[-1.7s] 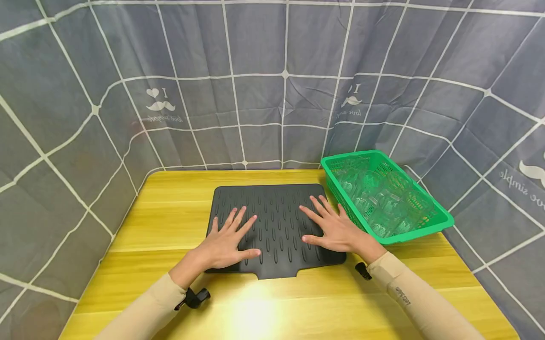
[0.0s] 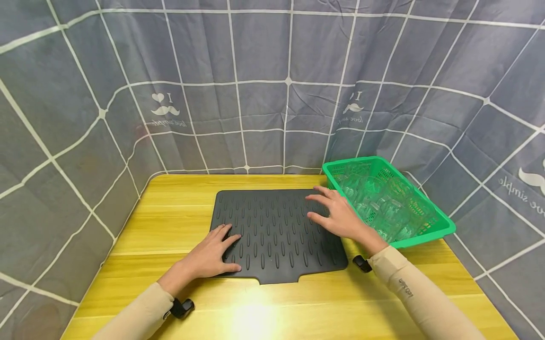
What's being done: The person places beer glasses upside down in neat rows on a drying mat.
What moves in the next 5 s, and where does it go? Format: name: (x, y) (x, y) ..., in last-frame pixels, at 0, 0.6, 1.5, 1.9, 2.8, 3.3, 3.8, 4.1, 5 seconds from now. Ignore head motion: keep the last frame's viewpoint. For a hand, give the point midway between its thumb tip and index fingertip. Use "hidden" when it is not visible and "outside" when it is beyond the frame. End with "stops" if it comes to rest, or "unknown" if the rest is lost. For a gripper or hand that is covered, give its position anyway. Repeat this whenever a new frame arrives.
clear glass beer mug: (353, 185) (353, 185) (353, 185) (353, 185) (353, 185) (353, 185) (351, 181) (351, 179) (349, 170)
right hand: (304, 206) (322, 177) (341, 154) (345, 151) (348, 160) (347, 166) (347, 167) (348, 165) (351, 154)

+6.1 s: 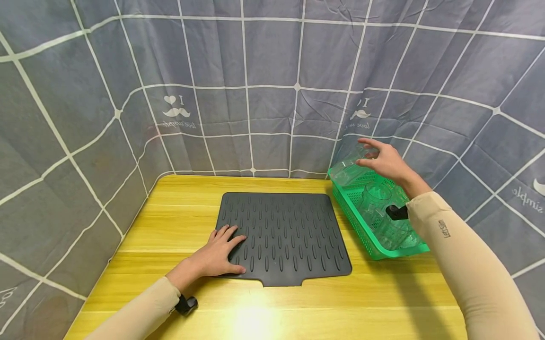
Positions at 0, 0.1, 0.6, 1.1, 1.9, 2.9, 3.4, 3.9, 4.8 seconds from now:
clear glass beer mug: (351, 166) (348, 166) (337, 175) (327, 186) (314, 199) (300, 209) (292, 212) (288, 214) (285, 217)
right hand: (354, 150) (352, 151) (344, 158) (337, 171) (327, 184) (315, 196) (308, 199) (304, 202) (300, 204)

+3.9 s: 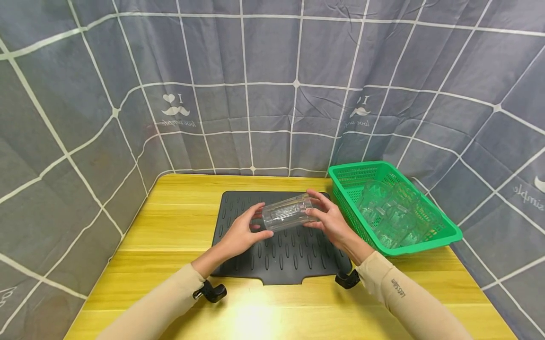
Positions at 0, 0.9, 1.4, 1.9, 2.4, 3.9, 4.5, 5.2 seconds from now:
clear glass beer mug: (287, 212) (284, 216) (281, 215) (278, 214) (273, 216) (239, 204) (231, 198) (228, 194)
left hand: (266, 218) (268, 219) (263, 219) (260, 217) (254, 215) (226, 200) (220, 192) (219, 186)
right hand: (303, 200) (299, 202) (296, 203) (294, 203) (296, 204) (320, 199) (339, 188) (356, 181)

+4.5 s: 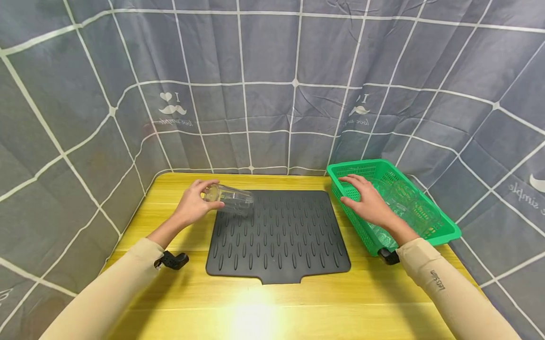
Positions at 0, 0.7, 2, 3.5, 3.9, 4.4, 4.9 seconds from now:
clear glass beer mug: (230, 199) (226, 194) (229, 189) (238, 187) stops
left hand: (218, 193) (217, 187) (223, 178) (240, 174) stops
right hand: (338, 189) (356, 181) (354, 187) stops

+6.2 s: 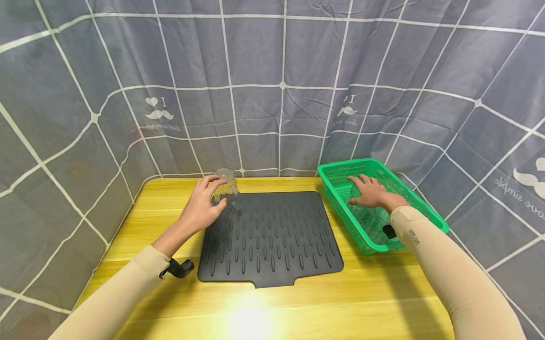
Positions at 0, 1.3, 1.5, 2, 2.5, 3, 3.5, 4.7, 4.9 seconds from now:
clear glass beer mug: hidden (360, 200) (360, 200) (358, 198) (357, 194) (356, 189) (352, 183) (334, 179) (329, 180)
left hand: (223, 191) (233, 244) (234, 249) stops
right hand: (346, 189) (349, 190) (349, 189) (348, 189) (350, 184) (352, 176) (352, 167) (339, 164) (334, 166)

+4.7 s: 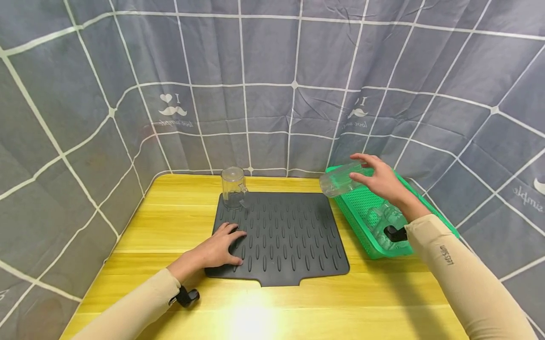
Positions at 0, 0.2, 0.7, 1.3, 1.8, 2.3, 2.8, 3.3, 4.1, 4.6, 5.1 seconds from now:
clear glass beer mug: (342, 180) (337, 182) (329, 187) (319, 194) (310, 200) (300, 206) (293, 209) (289, 212) (286, 211) (285, 207) (282, 201)
right hand: (348, 166) (344, 168) (339, 174) (330, 181) (321, 187) (310, 192) (304, 196) (299, 198) (297, 198) (298, 196) (302, 195)

